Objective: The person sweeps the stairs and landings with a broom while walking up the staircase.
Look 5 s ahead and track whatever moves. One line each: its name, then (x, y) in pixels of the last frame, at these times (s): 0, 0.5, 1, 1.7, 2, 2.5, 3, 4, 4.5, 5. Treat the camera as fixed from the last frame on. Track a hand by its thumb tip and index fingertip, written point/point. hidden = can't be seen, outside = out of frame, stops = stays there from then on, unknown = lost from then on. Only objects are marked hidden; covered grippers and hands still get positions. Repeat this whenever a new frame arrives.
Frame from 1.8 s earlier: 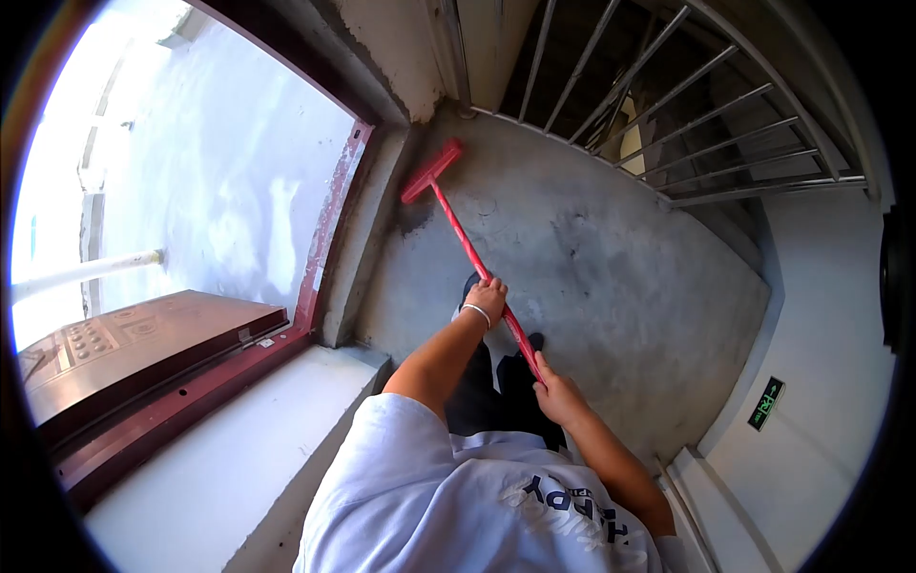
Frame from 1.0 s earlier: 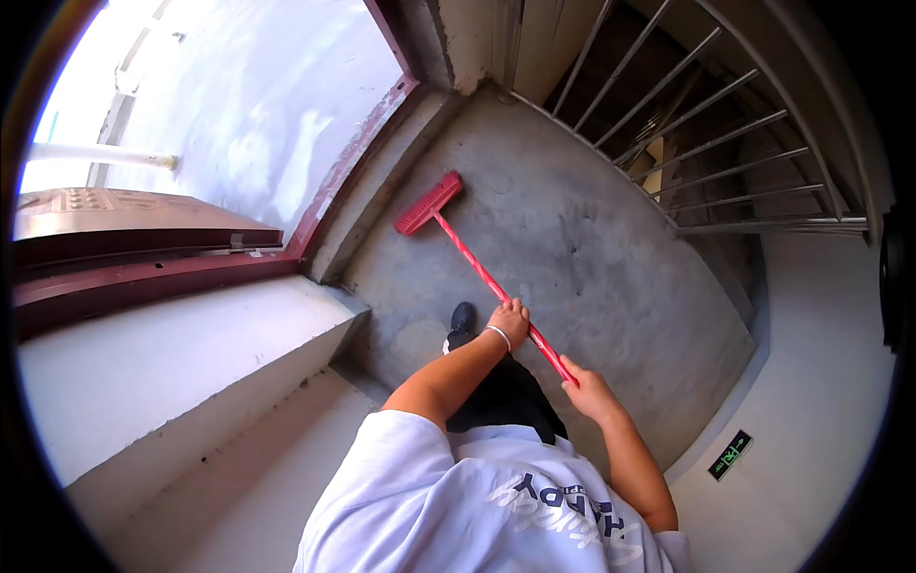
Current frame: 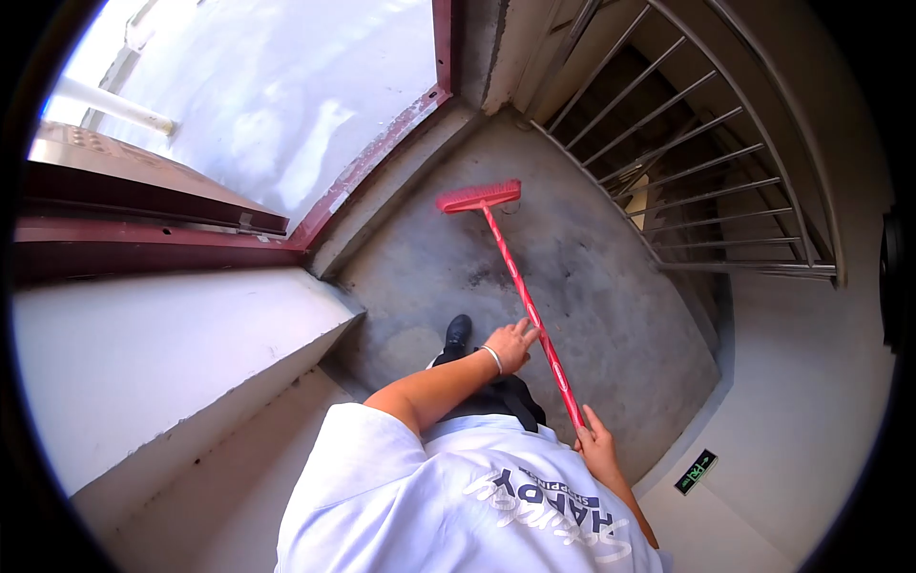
red broom: (521, 288) (469, 279) (445, 299) (460, 352) (449, 348) (475, 357) (509, 371) (433, 374) (450, 383) (480, 377)
left hand: (522, 358)/(533, 333) (369, 394)/(363, 392) (396, 365)/(393, 362) (444, 417)/(439, 414) (449, 453)/(444, 450) (450, 466)/(444, 465) (426, 452)/(422, 450) (402, 461)/(400, 459) (400, 459)/(398, 456) (401, 450)/(399, 447)
right hand: (579, 428)/(583, 407) (533, 383)/(535, 361) (521, 400)/(520, 377) (546, 420)/(539, 400) (529, 401)/(522, 381) (571, 412)/(563, 393) (607, 420)/(602, 406) (536, 445)/(532, 422) (547, 446)/(545, 427) (571, 424)/(567, 408)

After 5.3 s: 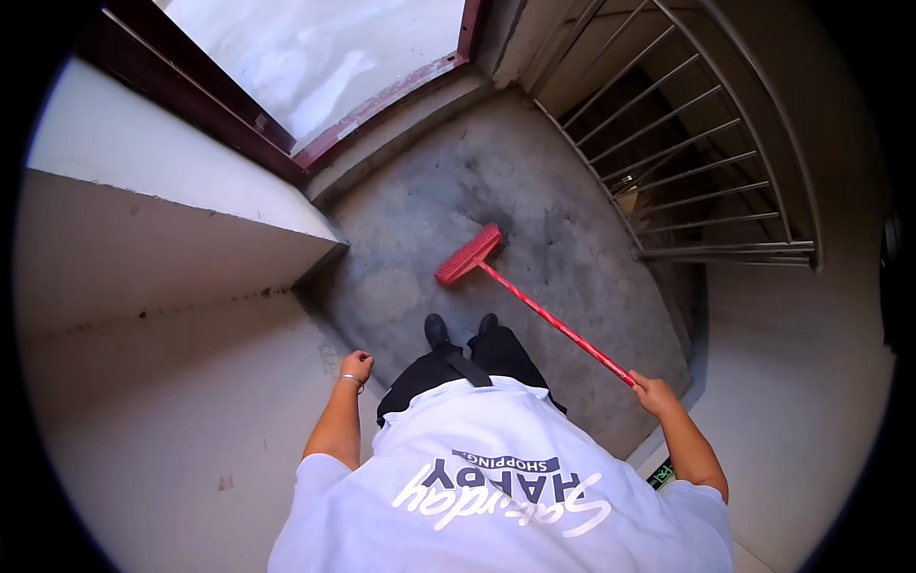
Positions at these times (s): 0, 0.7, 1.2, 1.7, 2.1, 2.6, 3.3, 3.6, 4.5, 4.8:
red broom: (540, 309) (526, 238) (629, 335) (555, 219) (612, 307) (550, 222) (563, 296) (588, 322) (599, 192) (602, 230)
left hand: (370, 359)/(367, 358) (411, 367)/(406, 366) (416, 367)/(412, 367) (415, 365)/(412, 364) (413, 388)/(409, 389) (424, 350)/(420, 348) (416, 382)/(410, 382) (418, 353)/(413, 351) (444, 257)/(437, 257) (423, 212)/(415, 214)
right hand: (632, 386)/(629, 370) (584, 305)/(580, 291) (687, 415)/(685, 402) (592, 297)/(590, 283) (669, 384)/(665, 372) (595, 302)/(592, 288) (637, 374)/(630, 360) (653, 388)/(648, 377) (622, 273)/(622, 264) (630, 326)/(631, 317)

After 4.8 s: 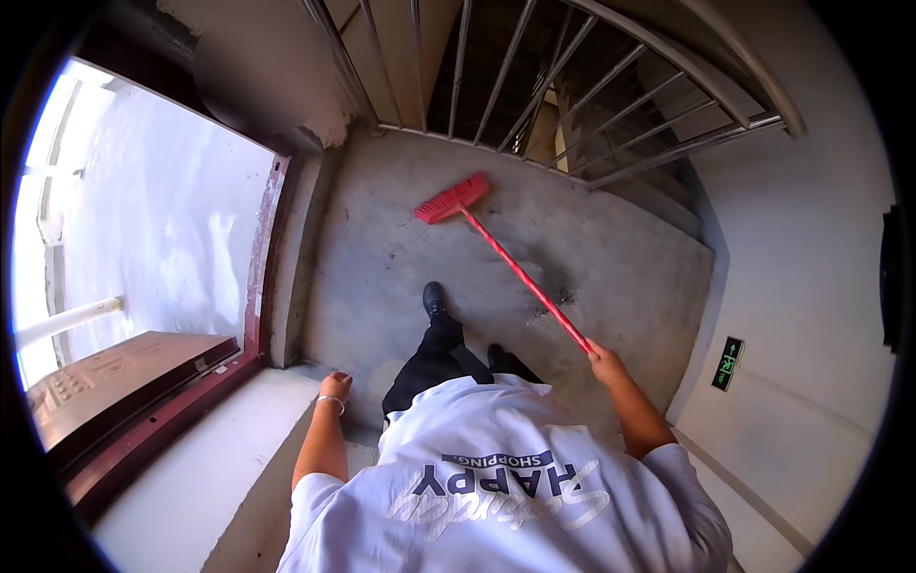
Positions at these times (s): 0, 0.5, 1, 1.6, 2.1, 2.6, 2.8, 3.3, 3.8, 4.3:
red broom: (512, 265) (489, 234) (551, 251) (523, 221) (547, 267) (536, 251) (561, 272) (553, 253) (601, 298) (566, 256)
left hand: (349, 377)/(346, 377) (344, 313)/(344, 311) (360, 315)/(359, 315) (391, 296)/(390, 291) (406, 304)/(403, 302) (433, 280)/(431, 278) (436, 287)/(432, 286) (447, 291)/(441, 287) (461, 274)/(451, 273) (464, 243)/(458, 237)
right hand: (590, 353)/(589, 338) (584, 348)/(584, 328) (607, 346)/(609, 330) (618, 391)/(620, 377) (623, 396)/(621, 387) (580, 343)/(577, 344) (621, 397)/(619, 390) (585, 355)/(581, 358) (621, 481)/(620, 489) (562, 352)/(553, 369)

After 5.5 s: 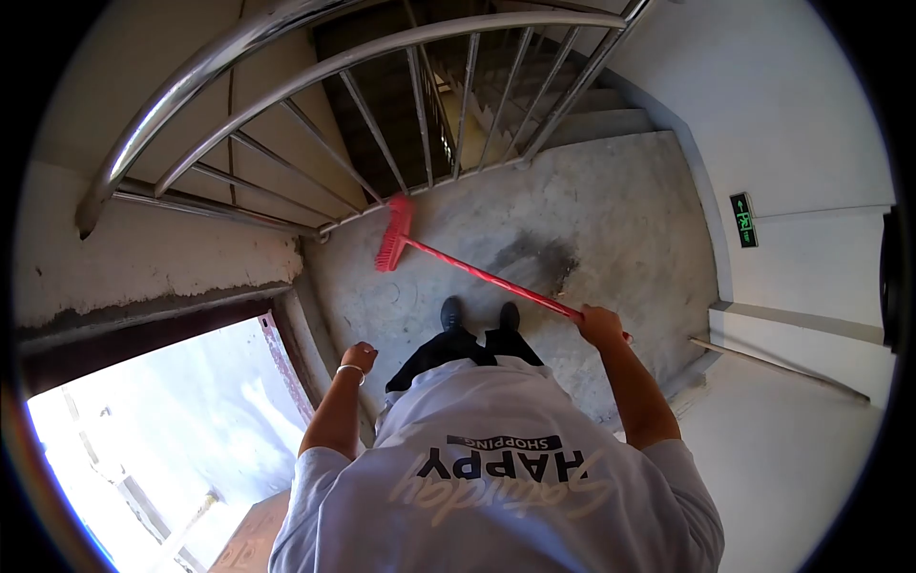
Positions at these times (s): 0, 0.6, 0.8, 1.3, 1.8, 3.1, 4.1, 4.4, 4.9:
red broom: (484, 275) (557, 269) (520, 287) (586, 241) (607, 245) (622, 203) (620, 282) (579, 276) (639, 303)
left hand: (376, 353)/(372, 350) (385, 319)/(382, 319) (380, 320)/(377, 320) (425, 330)/(420, 329) (465, 315)/(458, 315) (466, 321)/(458, 319) (432, 315)/(427, 314) stops
right hand: (573, 317)/(585, 318) (630, 360)/(639, 367) (597, 346)/(600, 343) (645, 303)/(643, 303) (654, 304)/(652, 304) (647, 274)/(648, 265) (664, 378)/(665, 367) (638, 349)/(636, 340) (698, 383)/(697, 374)

